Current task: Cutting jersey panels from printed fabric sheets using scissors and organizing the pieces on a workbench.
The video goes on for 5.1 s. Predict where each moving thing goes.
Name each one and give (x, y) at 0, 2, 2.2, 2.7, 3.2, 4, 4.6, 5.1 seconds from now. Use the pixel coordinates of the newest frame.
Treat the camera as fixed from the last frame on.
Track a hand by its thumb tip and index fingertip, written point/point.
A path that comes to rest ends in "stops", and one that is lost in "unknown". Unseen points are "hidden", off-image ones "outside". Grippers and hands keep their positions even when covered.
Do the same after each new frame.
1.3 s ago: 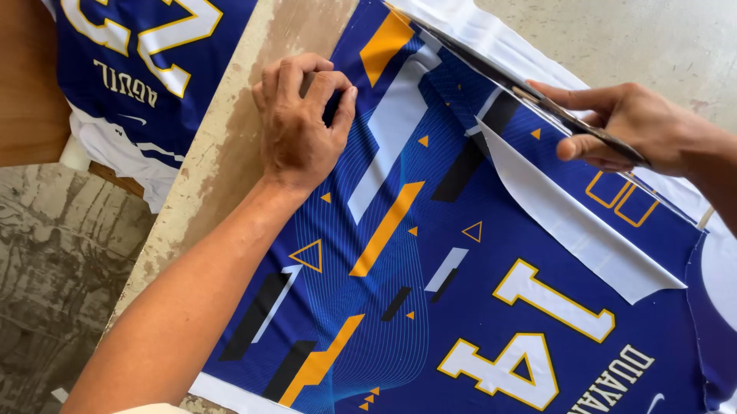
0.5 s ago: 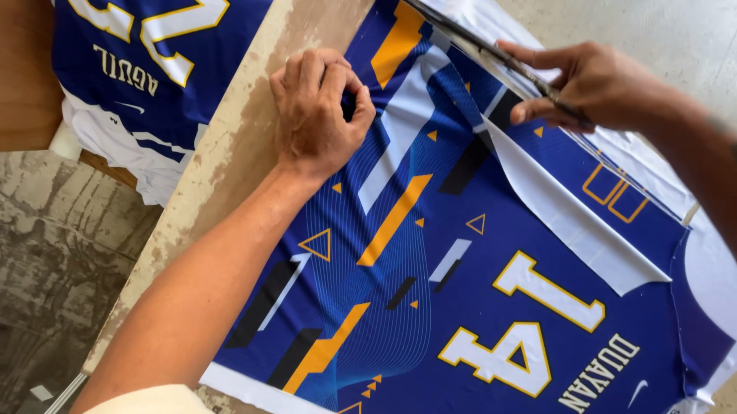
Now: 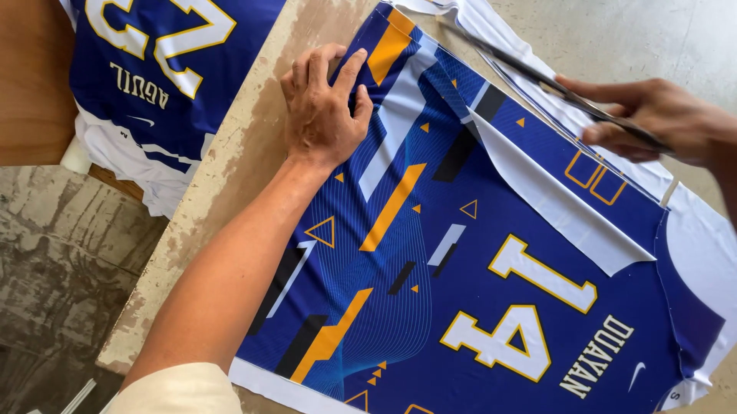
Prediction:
large metal scissors: (564, 94) outside outside outside outside outside outside outside
left hand: (360, 91)/(361, 53) (426, 412)/(426, 393) outside outside outside outside outside/(347, 393) outside/(345, 385)
right hand: (580, 140)/(559, 84) outside outside outside outside outside outside outside/(419, 406)

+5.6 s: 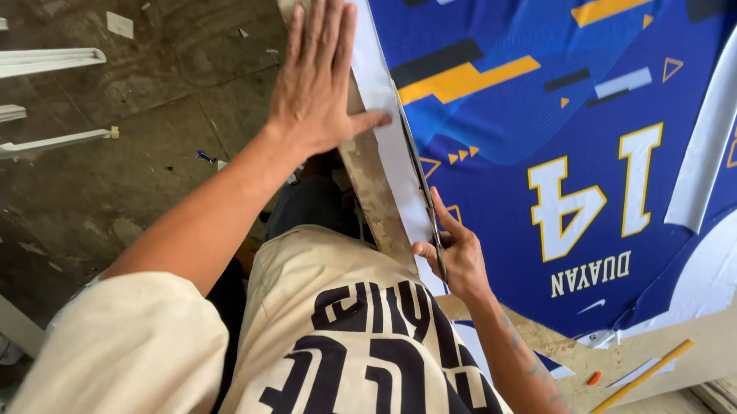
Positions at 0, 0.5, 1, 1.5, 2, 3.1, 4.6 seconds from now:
large metal scissors: (426, 195) (414, 142) (406, 106) (390, 64) (465, 154) (518, 395) (514, 398)
blue number 14 jersey panel: (564, 144) (564, 144) (564, 144) (564, 144) (564, 144) (531, 105) (531, 116)
white fabric edge strip: (391, 144) (391, 144) (391, 144) (391, 144) (307, 129) hidden hidden
left hand: (402, 123)/(353, 16) (402, 127)/(348, 15) (401, 124)/(351, 14) (397, 115)/(348, 3) (217, 96)/(201, 86) (701, 70)/(733, 36) (731, 96)/outside
right hand: (414, 245)/(433, 190) (395, 203)/(431, 145) (383, 173)/(425, 104) (368, 141)/(413, 78) (443, 244)/(479, 176) (480, 390)/(502, 392) (381, 353)/(375, 348)

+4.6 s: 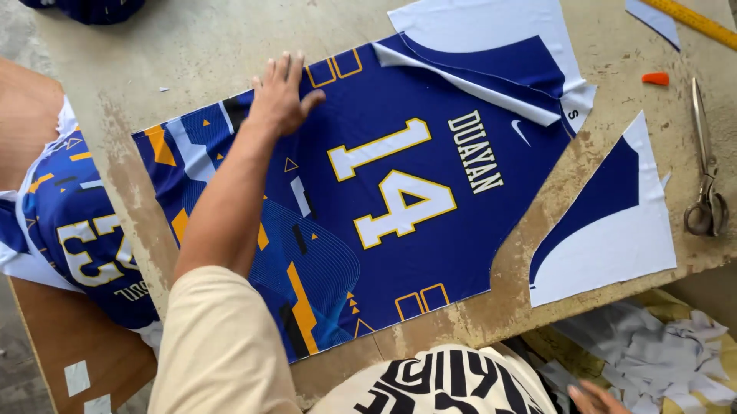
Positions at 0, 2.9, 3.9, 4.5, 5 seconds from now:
blue number 14 jersey panel: (351, 207) outside hidden hidden hidden
yellow ruler: (697, 21) (697, 21) (709, 22) (715, 45) (715, 45)
small blue fabric piece with pale back: (656, 21) (656, 21) (656, 21) (695, 46) (730, 69)
left hand: (320, 96)/(291, 54) (485, 80)/(485, 50) (561, 267)/(502, 243) (573, 253)/(526, 238) (537, 268)/(521, 263)

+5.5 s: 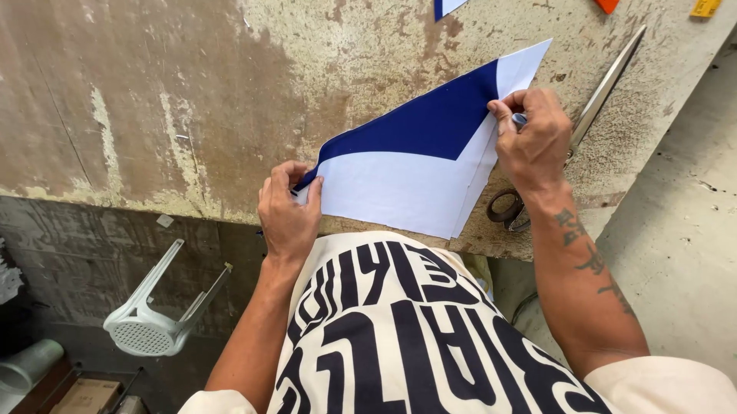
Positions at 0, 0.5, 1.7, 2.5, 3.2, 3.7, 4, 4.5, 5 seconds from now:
white fabric offcut with curved blue band: (415, 161) (419, 156) (358, 155) stops
small blue fabric piece with pale back: (519, 118) (533, 118) (450, 169) (441, 167) (527, 152) (429, 174) (419, 145) (402, 113) (402, 112)
left hand: (319, 179)/(305, 171) (323, 176)/(298, 154) (367, 173)/(352, 122) (441, 177)/(439, 163) (440, 206)/(443, 200) (452, 188)/(460, 116) (381, 152)/(384, 149) (363, 108)/(348, 110) (356, 103)/(341, 109)
right hand: (496, 98)/(506, 108) (507, 94)/(511, 104) (467, 149)/(469, 120) (442, 185)/(453, 175) (578, 145)/(583, 143) (442, 160)/(452, 152) (445, 132)/(454, 133) (430, 95)/(440, 103) (432, 91)/(444, 102)

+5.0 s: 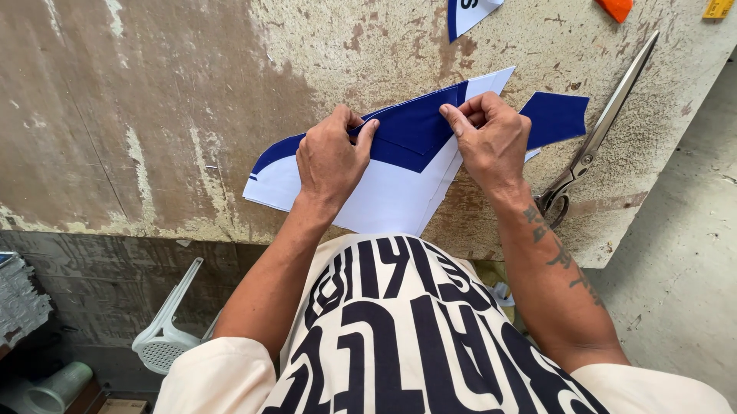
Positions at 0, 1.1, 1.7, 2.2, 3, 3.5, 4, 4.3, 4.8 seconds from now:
large metal scissors: (592, 147) (586, 153) (597, 213) (513, 221) (493, 217) (486, 213) (473, 208) (468, 208) (437, 181)
white fabric offcut with curved blue band: (389, 173) (389, 173) (343, 173) (341, 165) stops
left hand: (371, 123)/(357, 129) (368, 206)/(335, 160) (354, 215)/(330, 180) (371, 227)/(347, 186) (376, 227)/(359, 194) (377, 227)/(359, 194) (377, 227)/(359, 193) (377, 222)/(359, 191) (375, 219)/(358, 189)
right hand: (445, 106)/(457, 116) (517, 208)/(554, 199) (576, 272)/(604, 221) (539, 267)/(525, 216) (518, 267)/(505, 210) (513, 267)/(503, 210) (496, 261)/(488, 205) (491, 260)/(481, 203) (466, 238)/(455, 182)

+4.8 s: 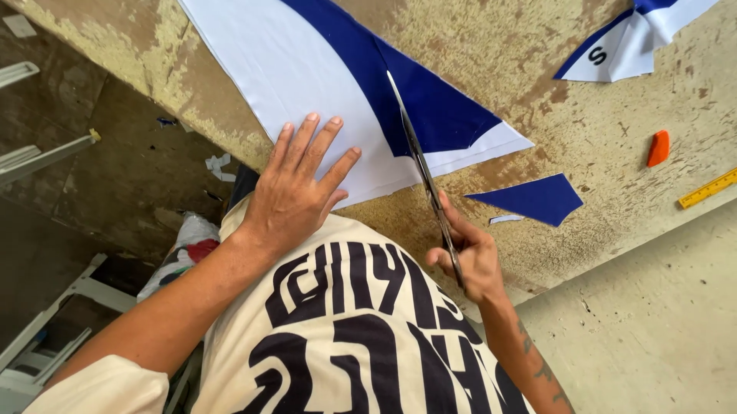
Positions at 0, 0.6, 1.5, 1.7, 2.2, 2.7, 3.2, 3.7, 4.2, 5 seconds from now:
large metal scissors: (430, 190) (429, 164) (408, 147) (405, 157) (385, 148) (294, 266) (245, 210) (288, 176) (296, 173) (320, 168)
white fabric offcut with curved blue band: (346, 103) (346, 103) (311, 88) (299, 84) (285, 111) hidden hidden hidden hidden hidden
small blue fabric piece with pale back: (443, 109) (443, 109) (443, 109) (443, 109) (443, 109) (427, 104) (388, 119) stops
blue triangular cutout with white border: hidden hidden (455, 130) (455, 130) (455, 130) (438, 129) (406, 138) (402, 142) stops
left hand: (350, 187)/(359, 148) (348, 187)/(360, 146) (335, 181)/(350, 147) (324, 173)/(339, 148) (285, 193)/(311, 197) (357, 130)/(409, 100) (360, 119)/(396, 117) (364, 131)/(394, 127) (371, 128)/(398, 124) (370, 125)/(404, 122)
right hand: (421, 258)/(439, 200) (432, 238)/(442, 182) (402, 226)/(425, 159) (394, 236)/(420, 164) (355, 237)/(394, 160) (247, 285)/(293, 273) (196, 234)/(242, 218) (228, 200)/(276, 186) (235, 192)/(283, 184) (273, 186)/(311, 181)

